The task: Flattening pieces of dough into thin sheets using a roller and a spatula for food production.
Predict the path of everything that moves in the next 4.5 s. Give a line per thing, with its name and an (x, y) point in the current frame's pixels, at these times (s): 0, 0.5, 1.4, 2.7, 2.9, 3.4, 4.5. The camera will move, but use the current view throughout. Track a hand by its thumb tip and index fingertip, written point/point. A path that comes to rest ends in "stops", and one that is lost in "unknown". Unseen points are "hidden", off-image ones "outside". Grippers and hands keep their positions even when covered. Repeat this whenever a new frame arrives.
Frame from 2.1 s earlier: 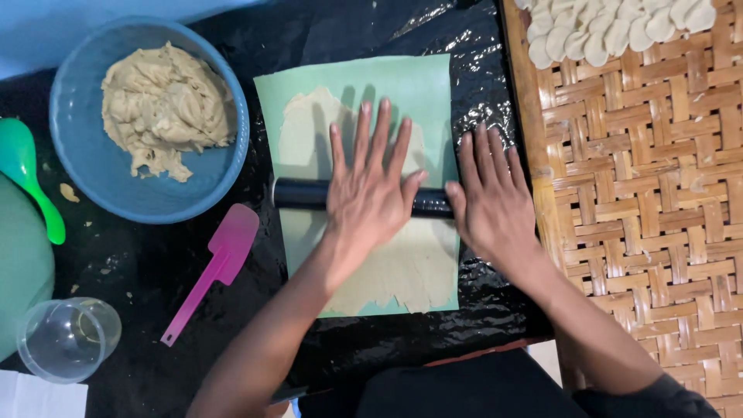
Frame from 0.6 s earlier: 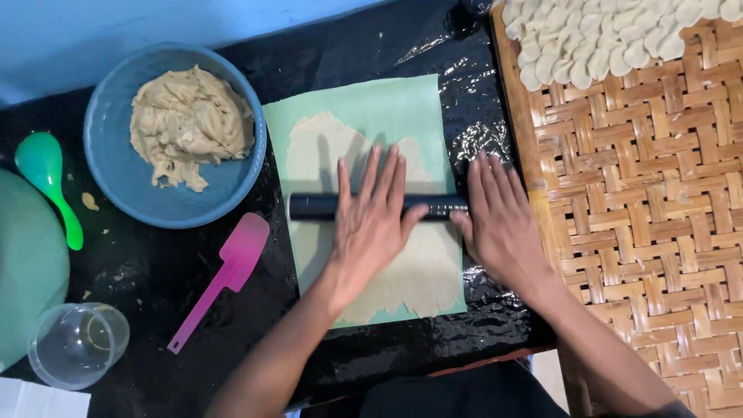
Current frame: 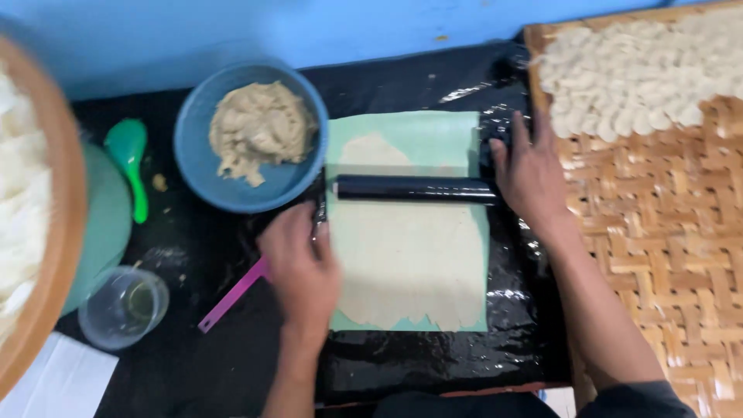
black rolling pin: (427, 189) (441, 193) (441, 193) (436, 189) (435, 186) (429, 148) (431, 149)
pink spatula: (258, 272) (260, 283) (236, 153) (277, 205) (326, 225) (401, 203) (386, 219)
small dollop of dough: hidden hidden hidden (328, 154) (386, 185) (481, 207) (467, 205)
left hand: (326, 229)/(308, 206) (260, 281)/(251, 275) (262, 124)/(252, 132) (292, 187)/(280, 196) (343, 213)/(331, 219) (399, 213)/(441, 198) (393, 229)/(421, 202)
right hand: (491, 143)/(514, 114) (313, 127)/(326, 97) (312, 155)/(325, 114) (442, 214)/(443, 158) (480, 208)/(484, 161) (486, 126)/(498, 96) (486, 129)/(495, 106)

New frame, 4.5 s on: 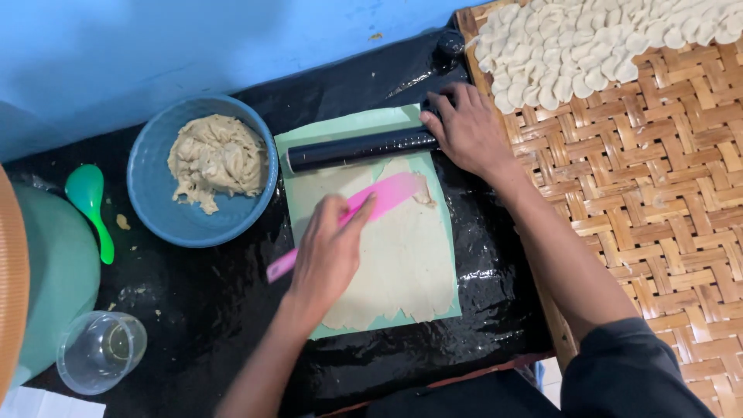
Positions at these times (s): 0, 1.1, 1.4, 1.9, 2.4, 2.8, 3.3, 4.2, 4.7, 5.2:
black rolling pin: (383, 144) (369, 260) (374, 263) (380, 237) (371, 214) (368, 207) (371, 222) (383, 257) (369, 226) (374, 243)
pink spatula: (346, 221) (227, 305) stops
light green mat: (367, 221) (367, 221) (367, 228) (359, 237) stops
flattened dough sheet: (375, 239) (375, 239) (370, 241) (361, 251) stops
left hand: (349, 229)/(370, 199) (376, 277)/(370, 238) (376, 281)/(374, 242) (384, 248)/(385, 211) (388, 183)/(357, 147) (395, 215)/(383, 180) (391, 238)/(406, 206) (413, 261)/(400, 226) (400, 195)/(365, 158) (401, 247)/(389, 211)
right hand: (425, 116)/(432, 92) (419, 160)/(416, 124) (421, 132)/(410, 111) (443, 218)/(445, 177) (428, 156)/(442, 120) (440, 124)/(453, 97) (440, 199)/(452, 160) (446, 231)/(445, 192) (420, 166)/(429, 126) (431, 226)/(443, 181)

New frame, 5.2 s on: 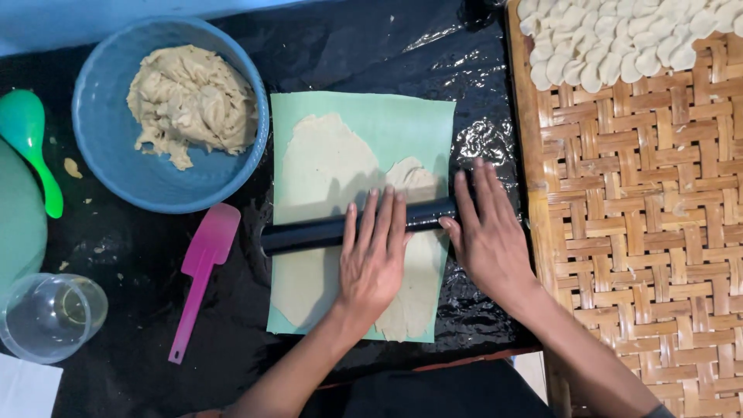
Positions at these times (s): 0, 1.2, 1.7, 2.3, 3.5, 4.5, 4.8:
black rolling pin: (374, 225) (369, 192) (370, 151) (369, 190) (383, 216) (369, 162) (371, 202)
light green mat: (359, 217) (359, 217) (359, 217) (382, 260) (381, 245) stops
flattened dough sheet: (358, 232) (358, 232) (358, 232) (387, 272) (387, 256) stops
left hand: (407, 237)/(399, 196) (410, 199)/(396, 149) (406, 92)/(371, 40) (387, 207)/(383, 166) (412, 230)/(382, 180) (394, 176)/(400, 128) (397, 212)/(397, 171)
right hand: (444, 218)/(465, 169) (441, 189)/(462, 144) (421, 85)/(432, 64) (409, 129)/(385, 110) (451, 217)/(468, 163) (450, 73)/(461, 36) (453, 171)/(459, 137)

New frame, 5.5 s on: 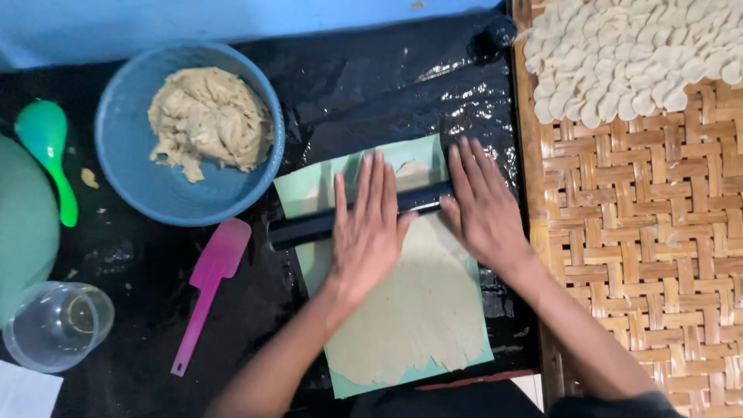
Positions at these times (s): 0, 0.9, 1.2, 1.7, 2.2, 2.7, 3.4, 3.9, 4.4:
black rolling pin: (377, 210) (371, 169) (371, 163) (392, 255) (376, 214) (396, 269) (388, 253) (399, 295) (381, 259)
left hand: (414, 213)/(384, 164) (398, 142)/(376, 107) (388, 181)/(372, 139) (411, 269)/(402, 229) (402, 197)/(366, 150) (404, 307)/(409, 268) (406, 272)/(397, 229) (421, 319)/(417, 289) (392, 278)/(392, 243)
right hand: (442, 196)/(456, 147) (438, 55)/(463, 30) (483, 32)/(465, 26) (459, 229)/(461, 197) (436, 181)/(440, 135) (467, 306)/(478, 262) (446, 205)/(457, 158) (485, 322)/(487, 278) (452, 265)/(459, 226)

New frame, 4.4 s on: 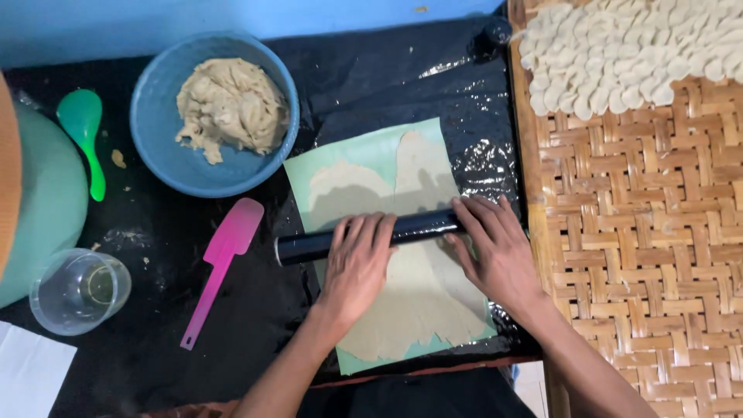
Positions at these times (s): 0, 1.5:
black rolling pin: (383, 232) (366, 173)
left hand: (393, 252)/(393, 216) (378, 187)/(368, 152)
right hand: (450, 239)/(456, 200) (424, 158)/(426, 118)

